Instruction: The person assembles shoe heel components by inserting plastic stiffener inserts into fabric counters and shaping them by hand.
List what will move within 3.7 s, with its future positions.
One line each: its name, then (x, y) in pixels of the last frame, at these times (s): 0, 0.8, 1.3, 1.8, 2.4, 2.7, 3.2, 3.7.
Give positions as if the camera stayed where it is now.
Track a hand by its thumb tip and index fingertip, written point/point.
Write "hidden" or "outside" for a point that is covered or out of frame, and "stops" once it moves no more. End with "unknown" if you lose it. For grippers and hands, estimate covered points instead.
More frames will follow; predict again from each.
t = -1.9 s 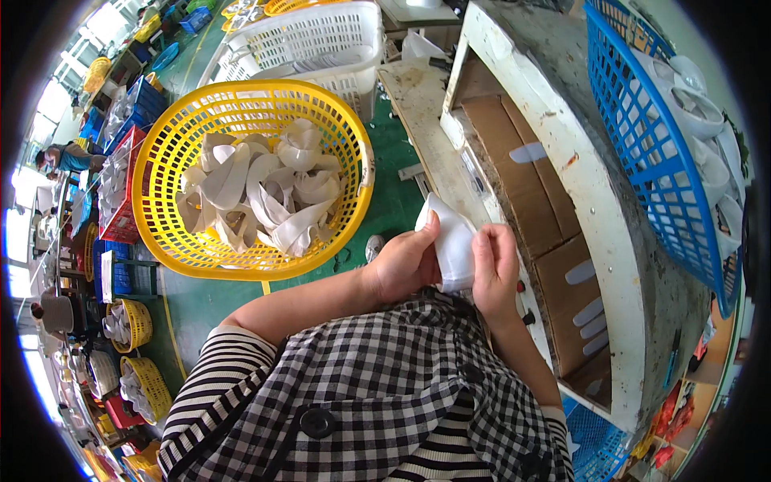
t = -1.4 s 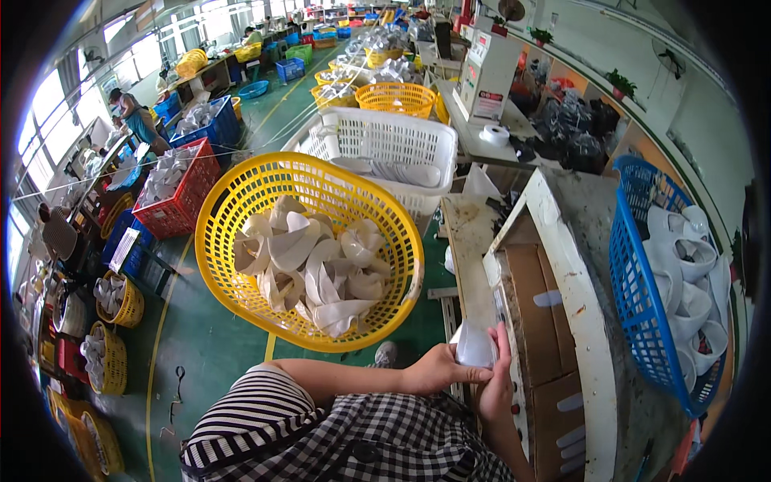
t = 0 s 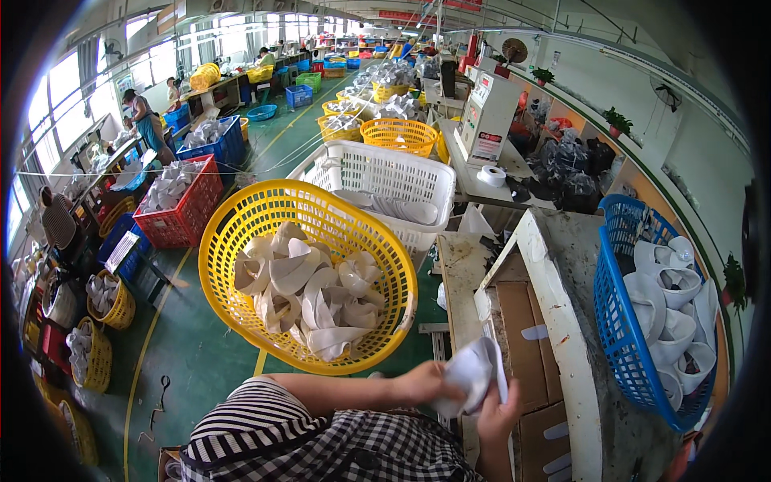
white fabric shoe upper: (475, 375) (458, 384) (447, 372) (449, 378) (445, 402) (439, 403) (431, 410) (425, 402)
left hand: (463, 394)/(468, 386) (423, 379)/(434, 367) (435, 330)/(462, 353) (446, 374)/(453, 377) (441, 364)/(439, 381) (455, 359)/(449, 367) (442, 372)/(444, 362) (428, 413)/(437, 392)
right hand: (492, 384)/(497, 376) (423, 406)/(432, 403) (450, 395)/(459, 393) (458, 414)/(457, 401) (450, 432)/(448, 425) (433, 443)/(435, 433) (421, 456)/(422, 445) (457, 410)/(441, 405)

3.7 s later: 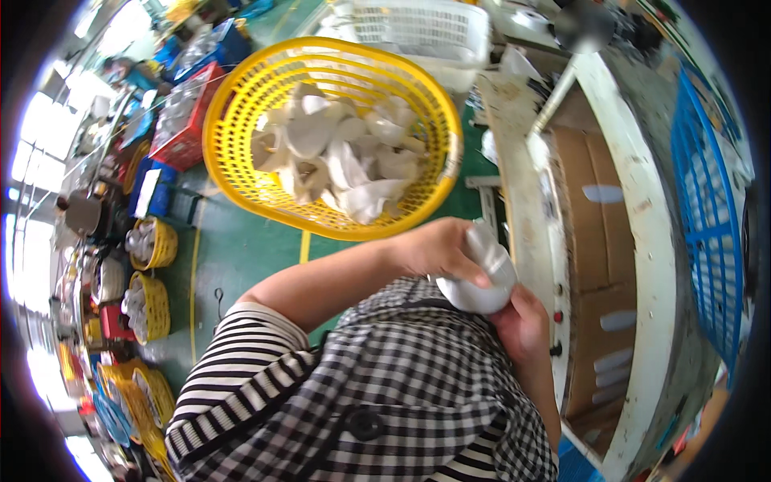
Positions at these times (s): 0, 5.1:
white fabric shoe upper: (479, 272) (334, 106)
left hand: (484, 288)/(494, 259) (475, 275)/(532, 236)

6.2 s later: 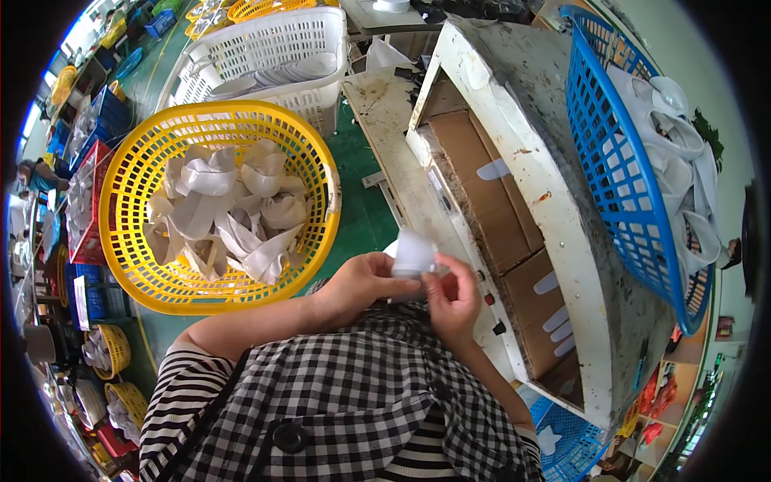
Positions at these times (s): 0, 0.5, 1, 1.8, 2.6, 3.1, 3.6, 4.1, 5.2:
white fabric shoe upper: (412, 258) (388, 271) (403, 261) (435, 273) (417, 278) (432, 241) (438, 250) (433, 251) (459, 269)
translucent plastic stiffener insert: (493, 170) (490, 169) (494, 176) (452, 229) (452, 249) (476, 271) (477, 270) (473, 271) (471, 264)
left hand: (411, 281)/(407, 273) (387, 275)/(372, 259) (423, 246)/(423, 253) (449, 254)/(436, 257) (413, 279)/(407, 266) (446, 274)/(454, 265) (445, 272)/(457, 268) (440, 268)/(450, 266) (447, 298)/(460, 281)
right hand: (426, 276)/(439, 254) (476, 176)/(480, 172) (482, 191)/(484, 187) (464, 224)/(448, 225) (477, 244)/(466, 223) (466, 279)/(480, 252) (467, 279)/(484, 255) (464, 278)/(479, 252) (481, 257)/(481, 241)

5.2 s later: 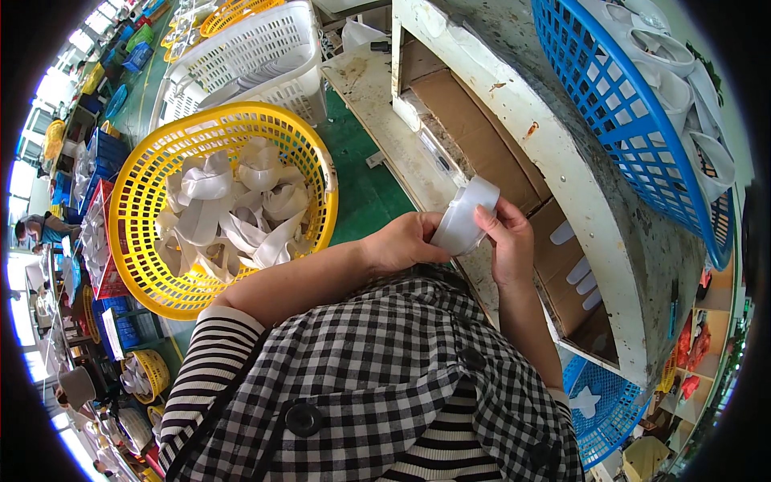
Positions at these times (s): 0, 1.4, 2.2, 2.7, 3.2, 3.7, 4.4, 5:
white fabric shoe upper: (459, 225) (425, 235) (413, 238) (424, 246) (414, 235) (416, 247) (428, 239) (429, 226)
left hand: (451, 258)/(462, 239) (420, 246)/(426, 255) (411, 198)/(427, 213) (428, 228)/(437, 237) (416, 234)/(432, 238) (427, 241)/(442, 233) (386, 206)/(392, 200) (392, 226)/(405, 239)
right hand: (480, 209)/(478, 193) (460, 206)/(458, 204) (425, 255)/(436, 247) (458, 214)/(449, 226) (450, 230)/(454, 237) (454, 253)/(458, 226) (463, 245)/(473, 221) (425, 256)/(420, 248)

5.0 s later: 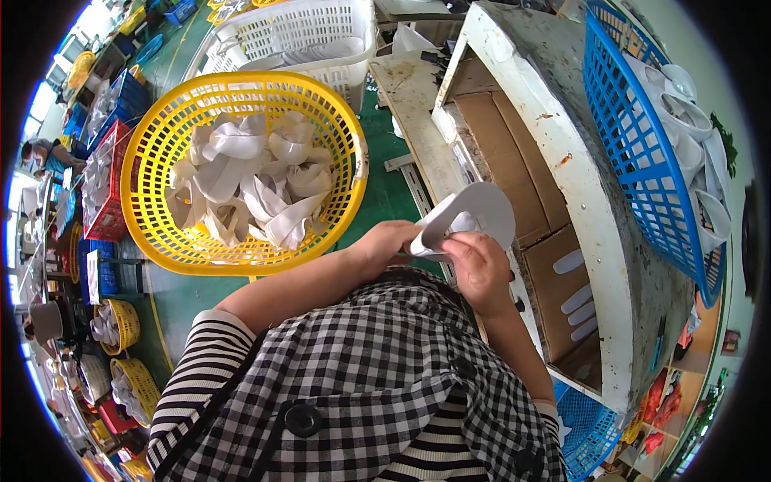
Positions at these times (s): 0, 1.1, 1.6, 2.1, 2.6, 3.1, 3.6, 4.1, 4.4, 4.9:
white fabric shoe upper: (467, 222) (293, 146) (311, 171) stops
white fabric shoe upper: hidden hidden hidden hidden (650, 128) (657, 148) (680, 100) (509, 236) (496, 251) (486, 273)
left hand: (420, 221)/(427, 237) (315, 194)/(323, 185) (313, 199)/(313, 177) (362, 206)/(370, 189) (409, 225)/(420, 206) (689, 181)/(687, 162) unknown
right hand: (450, 253)/(448, 244) (410, 245)/(401, 239) (500, 300)/(486, 298) (514, 309)/(501, 306) (511, 305)/(500, 297) (518, 305)/(507, 302) (622, 382)/(630, 371) (584, 273)/(565, 259) (556, 272)/(544, 254) (509, 284)/(511, 266)

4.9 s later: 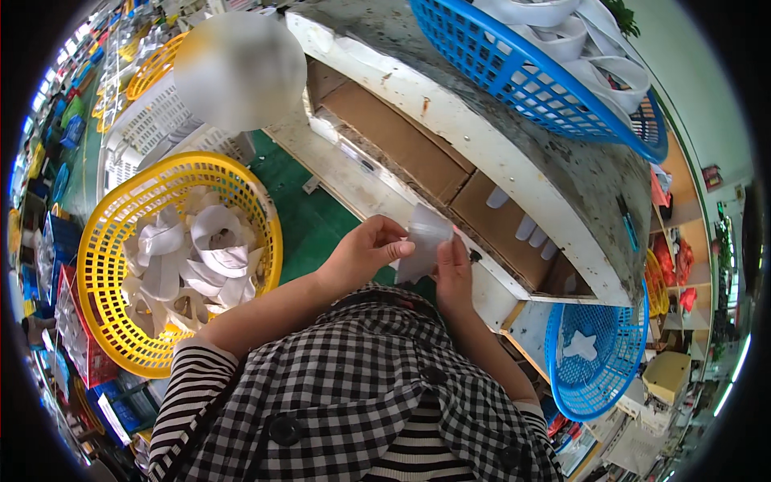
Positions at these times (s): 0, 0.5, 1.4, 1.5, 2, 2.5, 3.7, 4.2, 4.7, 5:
white fabric shoe upper: (424, 243) (406, 246) (409, 252) (414, 258) (424, 274) (418, 272) (406, 270) (394, 216) stops
translucent plastic stiffener insert: (496, 198) (496, 198) hidden hidden hidden hidden (465, 232) (439, 232) stops
left hand: (401, 245)/(397, 231) (403, 262)/(398, 258) (419, 242)/(432, 244) (426, 246)/(437, 247) (443, 257)/(449, 261) (430, 256)/(439, 260) (415, 269)/(401, 260) (416, 238)/(420, 227) (417, 231)/(422, 220) (417, 233)/(423, 221)
right hand: (441, 245)/(438, 227) (422, 262)/(414, 242) (491, 200)/(495, 193) (488, 191)/(493, 185) (498, 192)/(503, 188) (495, 200)/(501, 190) (469, 233)/(465, 227) (436, 242)/(447, 220) stops

